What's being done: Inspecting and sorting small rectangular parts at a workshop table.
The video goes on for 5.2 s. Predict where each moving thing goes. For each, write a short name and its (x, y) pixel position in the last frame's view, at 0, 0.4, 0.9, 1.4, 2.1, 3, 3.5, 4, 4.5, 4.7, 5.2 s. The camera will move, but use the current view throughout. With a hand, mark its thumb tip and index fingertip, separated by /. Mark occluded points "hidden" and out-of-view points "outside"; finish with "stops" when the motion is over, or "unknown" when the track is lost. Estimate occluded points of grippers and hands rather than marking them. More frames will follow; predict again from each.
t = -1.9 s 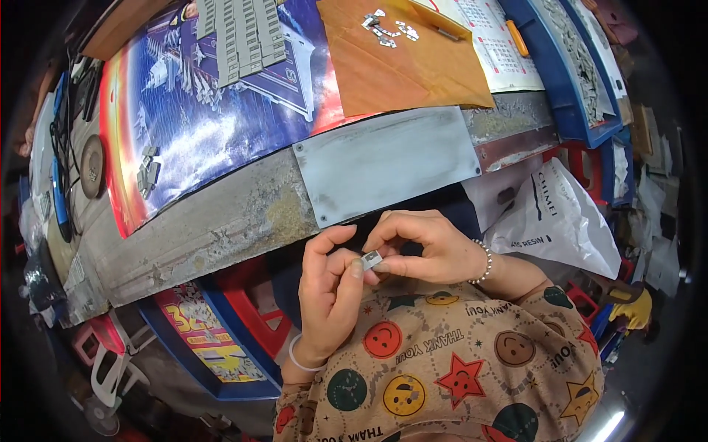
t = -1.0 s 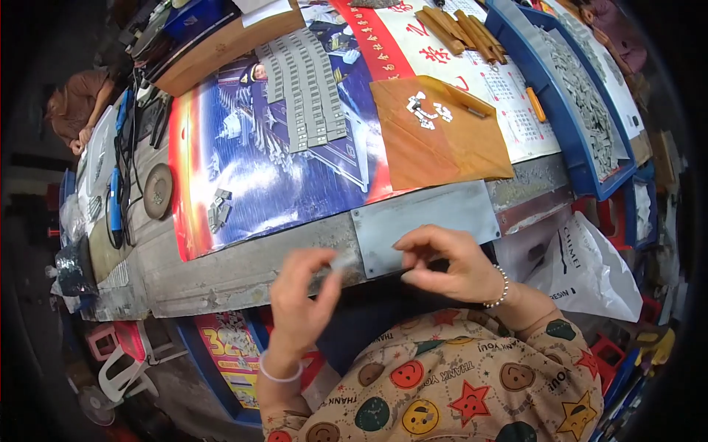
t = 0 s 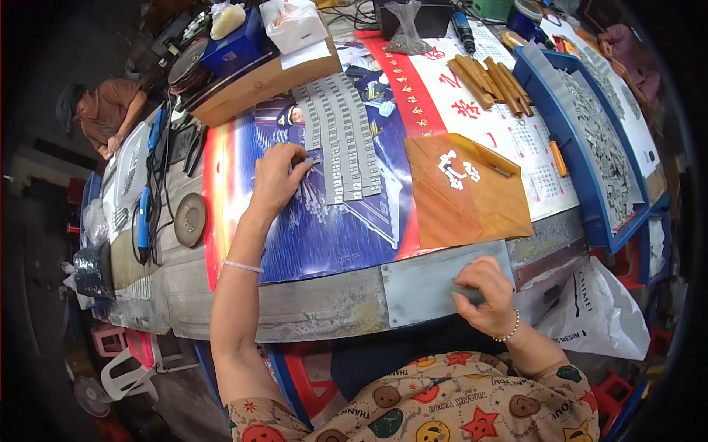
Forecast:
small gray rectangular part: hidden hidden hidden hidden hidden hidden (381, 341) (397, 337) (412, 334) (412, 334) (412, 347)
left hand: (305, 164)/(300, 156) (306, 157)/(301, 154) (308, 154)/(303, 151) (302, 217)/(299, 209) (320, 345)/(316, 340) (240, 249)/(231, 238) (371, 338)/(373, 319) (394, 333)/(395, 326) (406, 334)/(407, 330) (407, 336)/(406, 329) (409, 348)/(408, 334)
right hand: (457, 292)/(461, 282) (455, 290)/(458, 282) (457, 291)/(459, 286) (458, 286)/(459, 284) (462, 276)/(464, 276) (457, 280)/(459, 279) (405, 356)/(405, 347) (414, 348)/(415, 337) (424, 340)/(420, 330) (422, 338)/(417, 331) (426, 345)/(420, 339)

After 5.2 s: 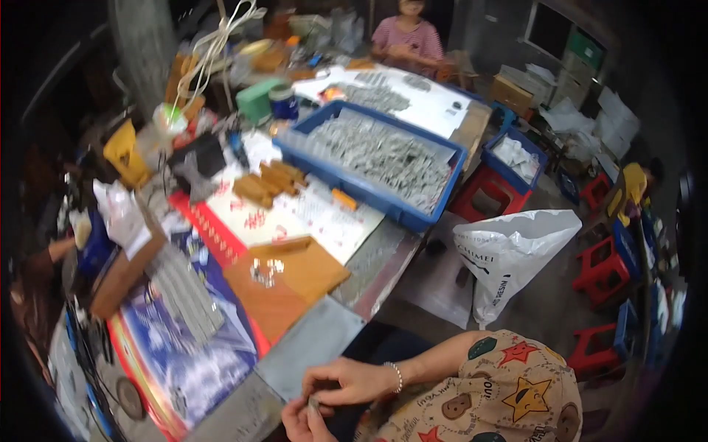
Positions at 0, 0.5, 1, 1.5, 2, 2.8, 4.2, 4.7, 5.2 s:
small gray rectangular part: (313, 403) (320, 395) (304, 394) (314, 391) (318, 397) (328, 395) (331, 403) stops
left hand: (313, 405)/(306, 397) (315, 402)/(302, 389) (302, 399)/(288, 388) (311, 396)/(299, 380) (314, 400)/(305, 387) (322, 395)/(317, 384) (325, 407)/(317, 396) (322, 409)/(314, 397) (325, 404)/(318, 393)
right hand: (318, 396)/(312, 395) (324, 381)/(316, 380) (311, 392)/(303, 389) (313, 371)/(309, 366) (324, 385)/(322, 380) (377, 337)/(395, 334) (370, 325)/(367, 318) (284, 272)/(281, 267) (280, 272)/(280, 269)

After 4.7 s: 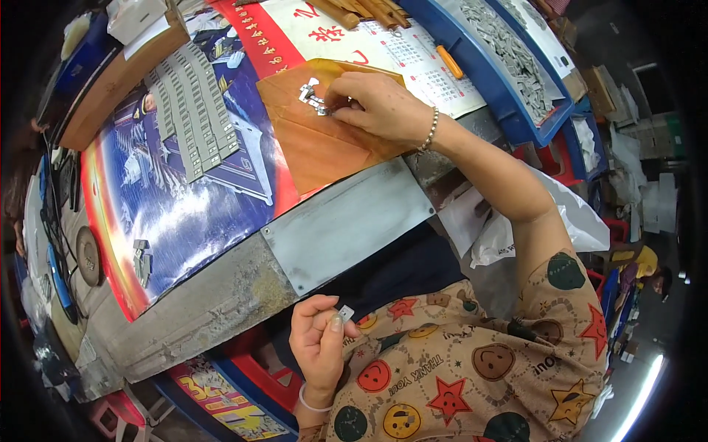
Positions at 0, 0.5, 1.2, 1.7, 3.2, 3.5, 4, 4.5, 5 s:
small gray rectangular part: (345, 314) (350, 309) (360, 310) (363, 309) (339, 296) (344, 292) (334, 293) (328, 294) (328, 302)
tiny shiny metal insert: hidden hidden (340, 100) (339, 171) (338, 284) (340, 282) (336, 286) (330, 288) (326, 290)
left hand: (335, 318)/(328, 299) (341, 312)/(335, 294) (349, 310)/(355, 296) (351, 309)/(356, 293) (326, 291)/(327, 283) (333, 291)/(331, 283) (329, 300)/(309, 275) (326, 301)/(302, 285) (332, 307)/(308, 293)
right hand: (340, 112)/(338, 104) (334, 110)/(334, 106) (345, 95)/(347, 105) (349, 170)/(349, 170) (353, 282)/(345, 272) (349, 281)/(349, 276) (350, 287)/(351, 283) (341, 290)/(342, 283) (327, 296)/(327, 283)

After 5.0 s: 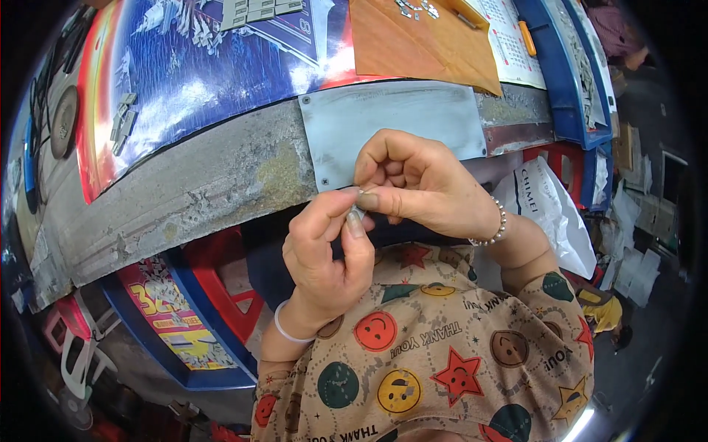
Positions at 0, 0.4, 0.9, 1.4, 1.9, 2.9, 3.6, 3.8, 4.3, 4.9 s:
small gray rectangular part: (358, 210) (361, 212) (369, 219) (368, 214) (367, 214) (343, 207) (199, 9) (209, 2) outside outside
tiny shiny metal insert: (361, 193) (358, 206) (364, 208) (370, 210) (367, 210) (349, 203) hidden hidden hidden hidden
left hand: (355, 220)/(339, 191) (354, 218)/(341, 183) (359, 224)/(345, 184) (349, 218)/(339, 184) (349, 217)/(341, 179) (333, 220)/(328, 196) (192, 16)/(188, 8) (202, 9)/(198, 0) (206, 2)/outside outside
right hand: (365, 200)/(364, 186) (367, 201)/(358, 193) (369, 206)/(362, 204) (379, 209)/(364, 203) (380, 213)/(363, 196) (366, 212)/(359, 190) (421, 135)/(428, 113) (414, 139)/(421, 118) stops

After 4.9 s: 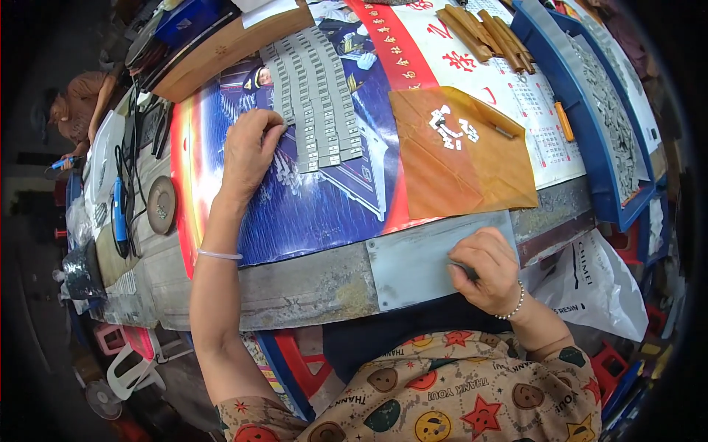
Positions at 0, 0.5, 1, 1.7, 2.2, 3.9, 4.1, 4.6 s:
small gray rectangular part: hidden hidden (217, 233) hidden hidden (424, 329) (425, 330) (430, 338)
left hand: (282, 129)/(277, 124) (209, 213)/(207, 207) (214, 243)/(209, 231) (229, 208)/(221, 202) (230, 274)/(232, 260) (421, 330)/(421, 319) (422, 330)/(423, 320) (426, 338)/(428, 328)
right hand: (454, 266)/(457, 256) (457, 258)/(459, 254) (457, 250)/(459, 248) (434, 258)/(446, 256) (427, 257)/(444, 259) (439, 262)/(450, 259) stops

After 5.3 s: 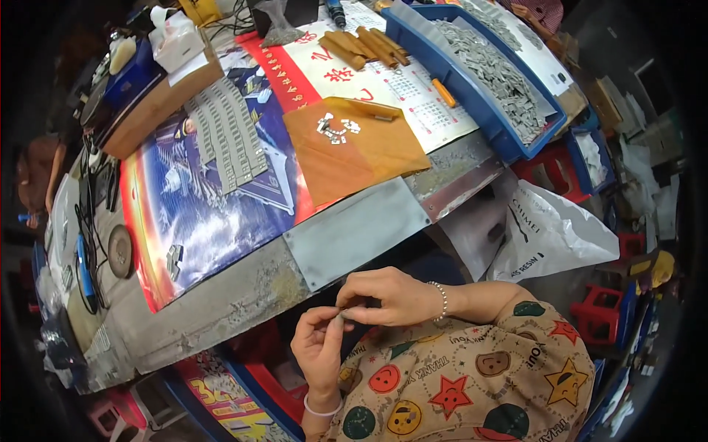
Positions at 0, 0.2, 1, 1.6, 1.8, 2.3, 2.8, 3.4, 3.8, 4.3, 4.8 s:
small gray rectangular part: (341, 315) (341, 312) (348, 303) (359, 299) (360, 300) (366, 303) (371, 304) (375, 301) (376, 305) stops
tiny shiny metal insert: hidden hidden hidden hidden hidden hidden hidden (350, 134) (352, 131) (363, 198) (359, 274)
left hand: (339, 319)/(333, 309) (338, 316)/(333, 308) (338, 307)/(338, 299) (349, 305)/(350, 295) (353, 305)/(354, 296) (354, 306)/(358, 300) (360, 305)/(366, 300) stops
right hand: (353, 311)/(346, 301) (351, 311)/(346, 302) (360, 152)/(358, 145) (355, 138)/(356, 133) (356, 138)/(355, 133) (356, 136)/(351, 132) (359, 138)/(360, 136) (356, 136)/(358, 136) (358, 131)/(360, 130) (372, 195)/(366, 189) (368, 270)/(363, 263)

